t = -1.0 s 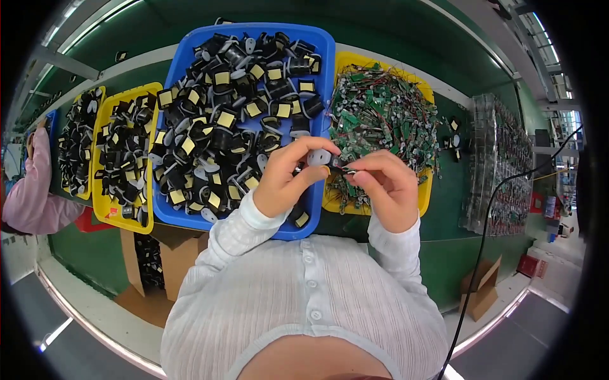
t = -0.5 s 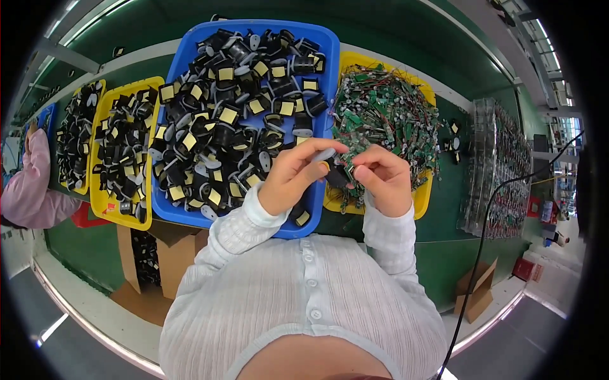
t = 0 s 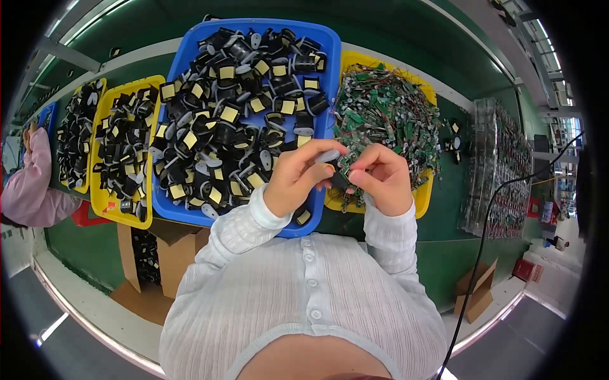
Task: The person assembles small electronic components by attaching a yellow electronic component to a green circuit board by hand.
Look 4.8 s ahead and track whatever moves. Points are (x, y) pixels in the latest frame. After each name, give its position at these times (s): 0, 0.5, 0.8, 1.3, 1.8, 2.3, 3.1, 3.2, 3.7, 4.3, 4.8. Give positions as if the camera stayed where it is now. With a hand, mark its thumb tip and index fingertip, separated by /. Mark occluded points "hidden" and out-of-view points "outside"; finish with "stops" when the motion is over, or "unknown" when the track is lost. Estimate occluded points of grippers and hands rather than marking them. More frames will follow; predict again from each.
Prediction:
black plastic housing with grey cap and yellow pad: (334, 169) (335, 163) (337, 160) (335, 165) (330, 167) (324, 163) (332, 21) (339, 15) (310, 19) stops
black plastic housing with grey cap and yellow pad: hidden hidden hidden hidden hidden hidden hidden hidden hidden (307, 142) (322, 140)
small green circuit board with wires: hidden hidden hidden hidden hidden hidden hidden hidden hidden (400, 126) (373, 133)
left hand: (329, 167)/(341, 151) (336, 169)/(346, 138) (331, 170)/(347, 135) (329, 177)/(347, 136) (332, 167)/(342, 144) (327, 165)/(337, 129) (318, 153)/(312, 133) (313, 156)/(310, 140) (302, 151)/(297, 139) (318, 151)/(308, 136) (326, 159)/(322, 138)
right hand: (352, 176)/(357, 169) (345, 177)/(350, 173) (342, 178)/(351, 173) (343, 180)/(350, 176) (336, 183)/(344, 179) (336, 171)/(338, 165) (360, 42)/(361, 38) (359, 31)/(360, 28) (383, 39)/(381, 21) (391, 125)/(395, 114) (375, 132)/(380, 127)

